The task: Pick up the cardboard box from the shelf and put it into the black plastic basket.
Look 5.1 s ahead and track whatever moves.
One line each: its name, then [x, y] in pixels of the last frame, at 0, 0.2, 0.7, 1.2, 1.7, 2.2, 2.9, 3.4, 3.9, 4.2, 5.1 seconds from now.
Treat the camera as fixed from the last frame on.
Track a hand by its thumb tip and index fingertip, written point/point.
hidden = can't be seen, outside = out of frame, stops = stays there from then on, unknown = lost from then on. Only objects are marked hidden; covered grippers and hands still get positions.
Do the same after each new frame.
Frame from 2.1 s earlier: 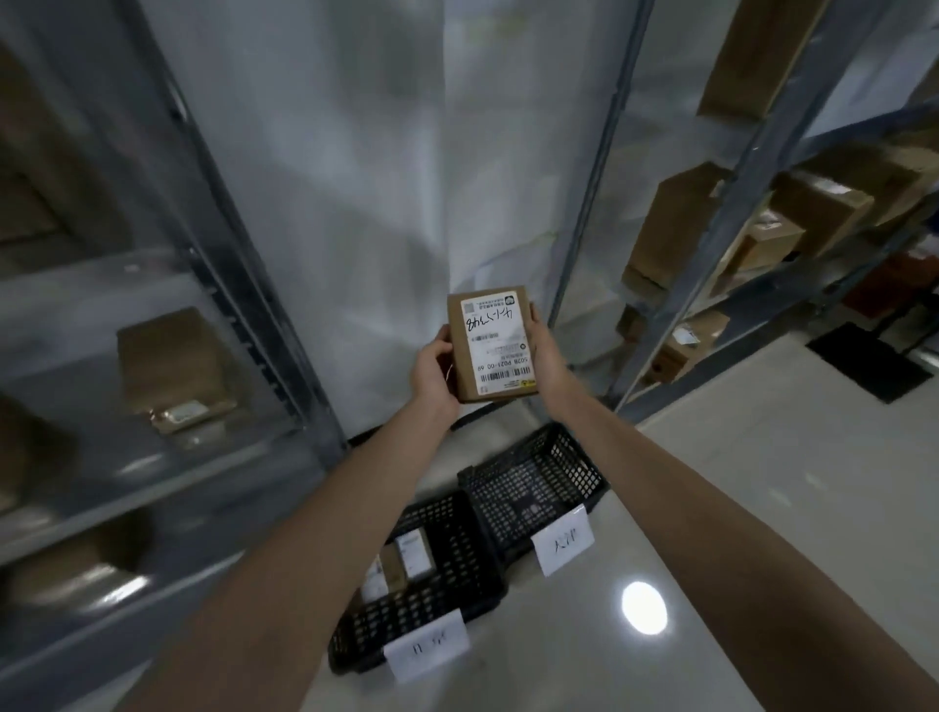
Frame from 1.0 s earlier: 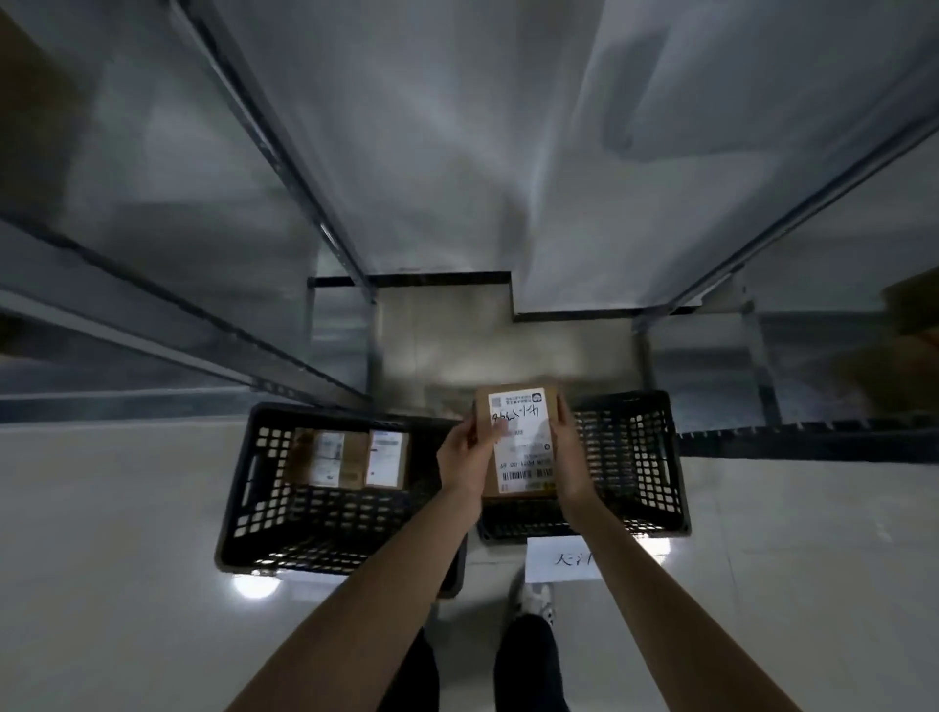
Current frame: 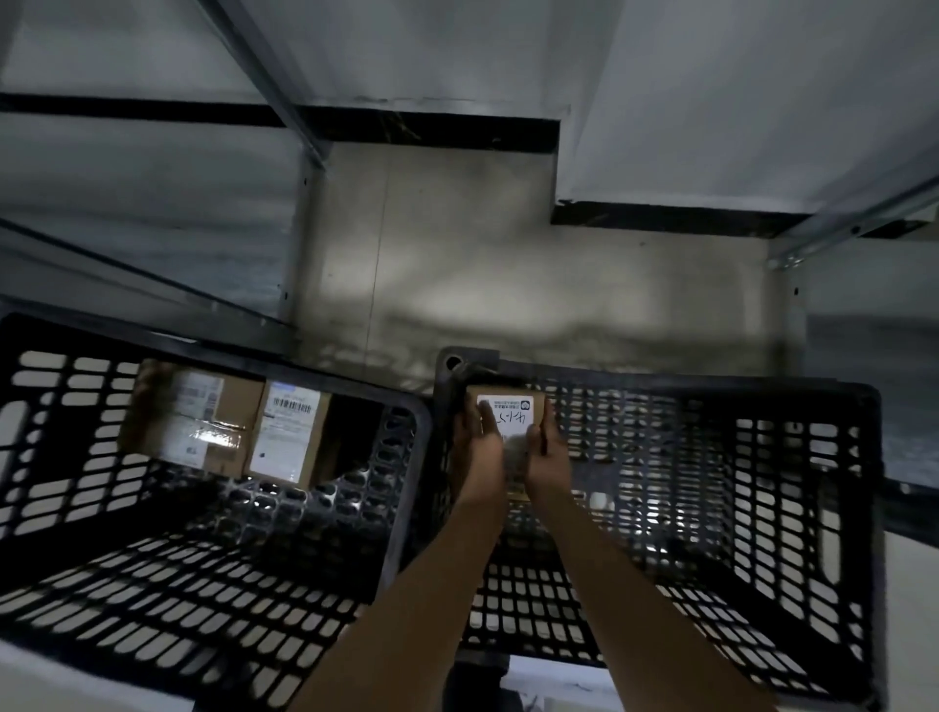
small flat cardboard box with white label: [506, 433] [504, 439] outside hidden hidden hidden hidden hidden hidden hidden hidden
left hand: [504, 403]/[490, 386] [498, 409]/[473, 390] [592, 392]/outside unknown
right hand: [532, 425]/[543, 406] [532, 419]/[550, 399] [715, 362]/[873, 81] unknown

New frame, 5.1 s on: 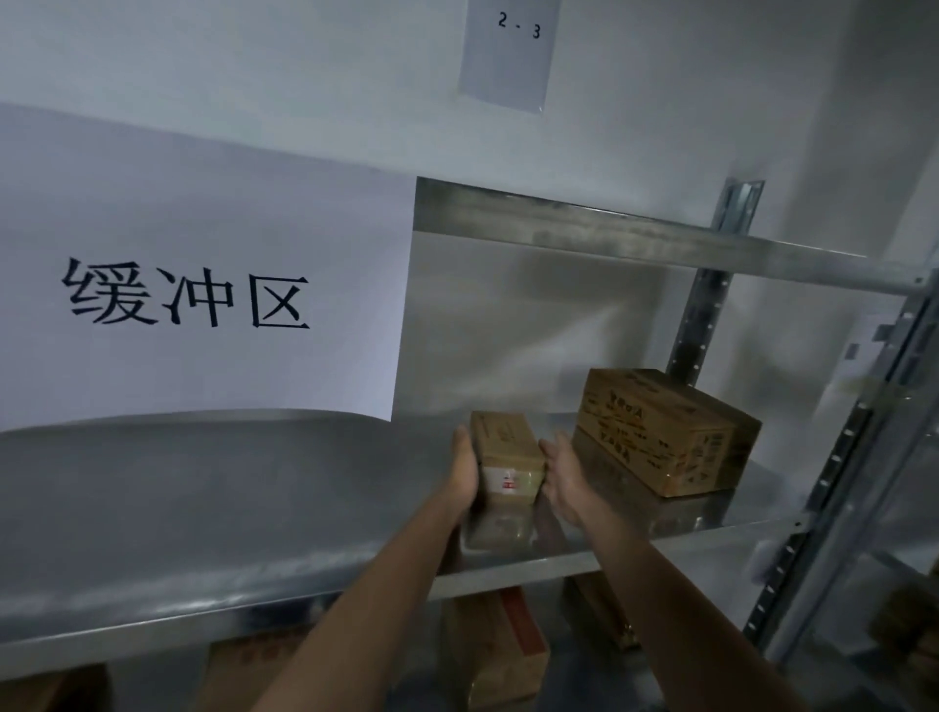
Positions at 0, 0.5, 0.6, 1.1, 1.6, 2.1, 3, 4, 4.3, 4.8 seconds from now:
small cardboard box marked 5288: [506, 457] [500, 450] [498, 448] [491, 446] [499, 445] [495, 465] [718, 551] outside outside outside
left hand: [462, 427]/[510, 454] [481, 444]/[486, 433] [478, 449]/[479, 434] [464, 467]/[449, 425] [442, 467]/[458, 453] [456, 448]/[468, 435] [665, 540]/[673, 518] outside outside outside
right hand: [557, 436]/[531, 448] [528, 442]/[509, 445] [530, 441]/[509, 442] [554, 417]/[497, 430] [572, 413]/[504, 423] [529, 459]/[505, 439] [776, 586]/[771, 525] outside outside outside

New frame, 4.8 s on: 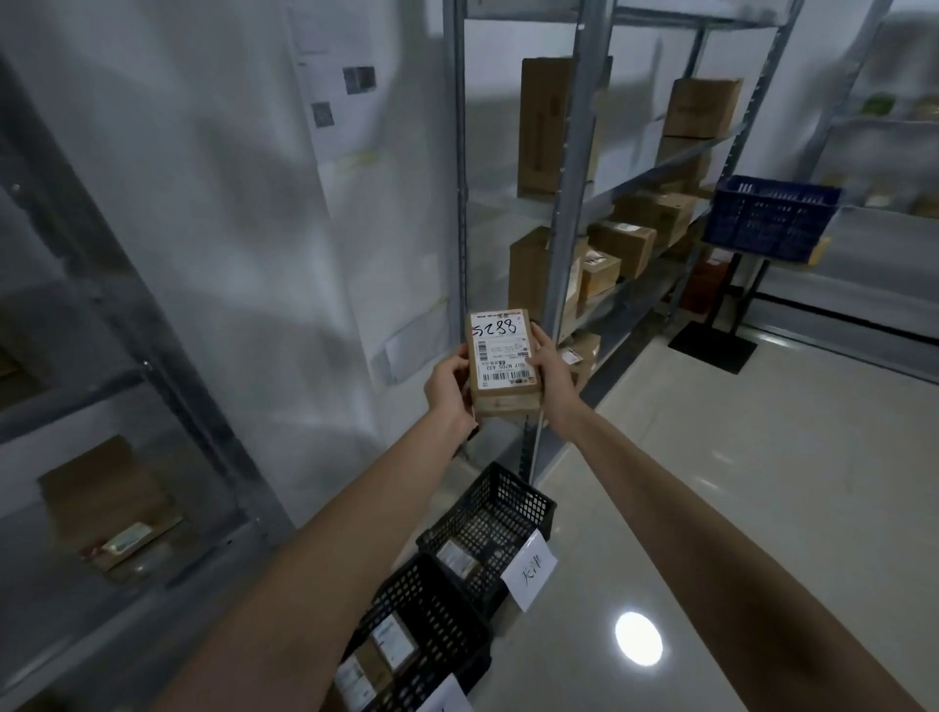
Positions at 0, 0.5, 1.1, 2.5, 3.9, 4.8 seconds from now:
small cardboard box marked 5288: [503, 361] [516, 362] [491, 355] [478, 522] [478, 532] hidden
left hand: [470, 368]/[480, 347] [498, 369]/[494, 359] [472, 360]/[475, 359] [470, 525]/[468, 529] [471, 526]/[459, 518] [382, 357]/[341, 339]
right hand: [526, 365]/[528, 332] [537, 360]/[524, 338] [507, 348]/[491, 332] [484, 517]/[474, 507] [478, 518]/[470, 510] [393, 319]/[370, 290]

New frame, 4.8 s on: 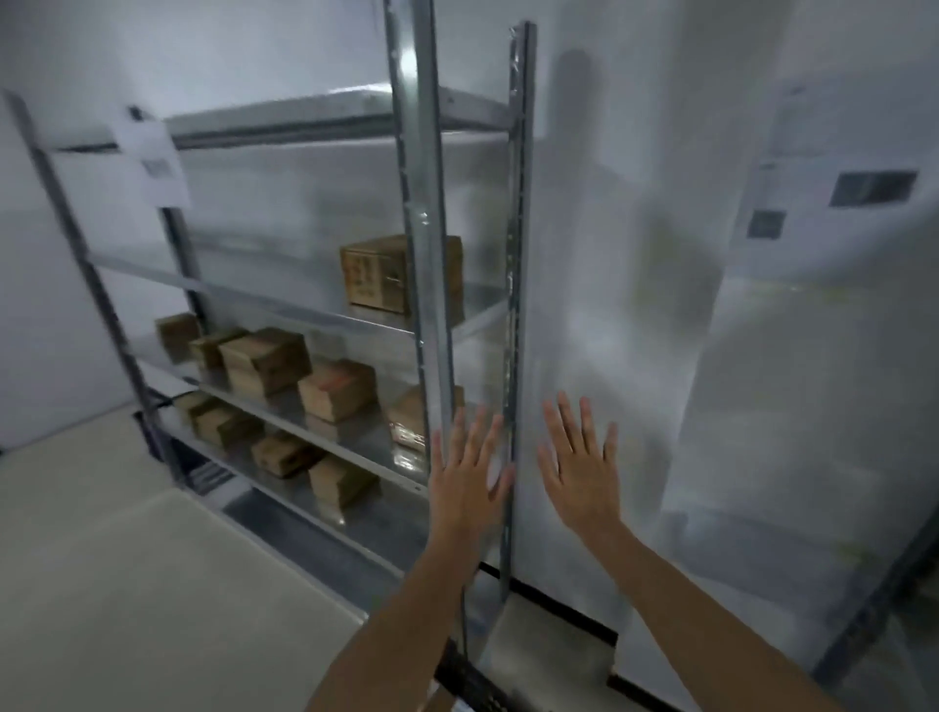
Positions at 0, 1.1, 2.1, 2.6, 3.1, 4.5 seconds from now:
large printed cardboard box marked 7786: [396, 275] [396, 275] [395, 272] [372, 259] [302, 246] [242, 236]
left hand: [505, 462]/[487, 415] [268, 273]/[258, 238] [350, 228]/[362, 245] [329, 234]/[341, 240] [255, 249]/[270, 238] [178, 244]/[199, 245]
right hand: [548, 443]/[557, 402] [345, 258]/[366, 232] [410, 247]/[400, 256] [369, 242]/[370, 245] [296, 238]/[279, 237] [235, 236]/[234, 240]

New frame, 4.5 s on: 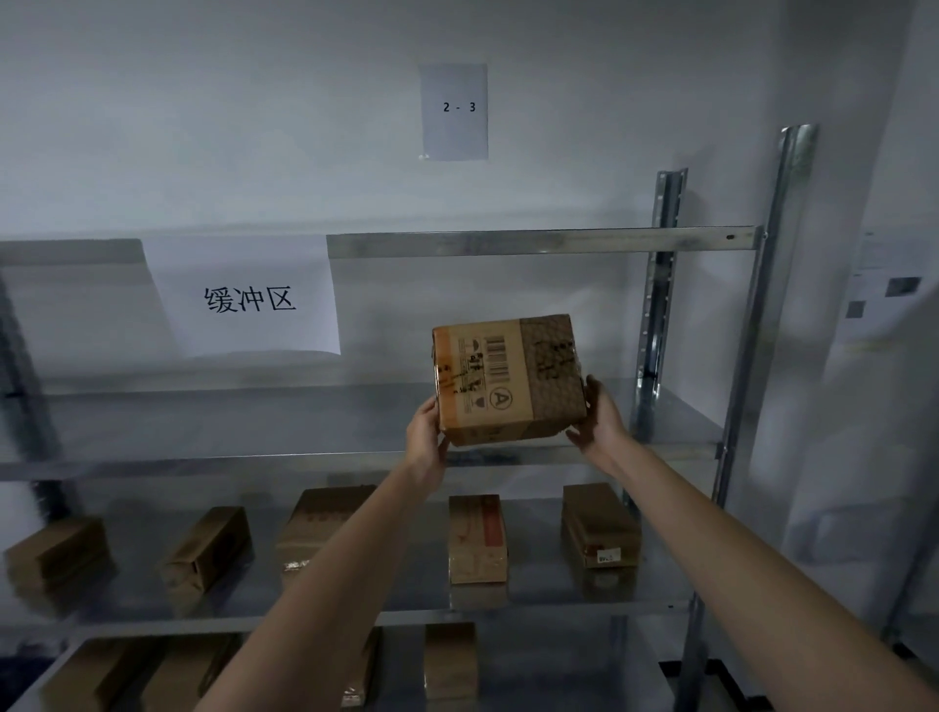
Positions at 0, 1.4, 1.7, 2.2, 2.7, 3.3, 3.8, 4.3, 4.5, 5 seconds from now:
large printed cardboard box marked 7786: [508, 379] [500, 404] [516, 408] [618, 478] [855, 641] outside outside outside outside outside
left hand: [438, 408]/[454, 404] [446, 410]/[434, 402] [442, 418]/[455, 410] [548, 451]/[567, 475] [744, 580]/[750, 597] outside outside outside outside outside
right hand: [586, 383]/[561, 388] [559, 373]/[531, 406] [571, 395]/[549, 414] [685, 487]/[657, 491] outside/[902, 666] outside outside outside outside outside

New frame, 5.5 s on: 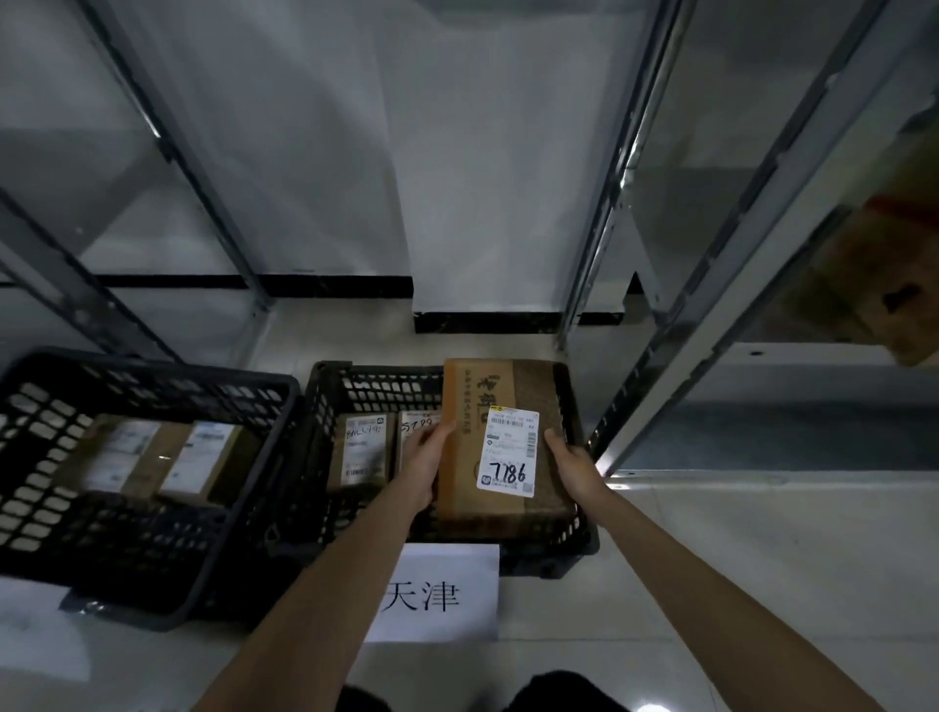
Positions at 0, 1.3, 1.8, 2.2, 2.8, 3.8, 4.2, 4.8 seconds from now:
left hand: [458, 424]/[455, 427] [473, 333]/[462, 279] unknown
right hand: [544, 428]/[535, 456] [496, 334]/[517, 287] unknown

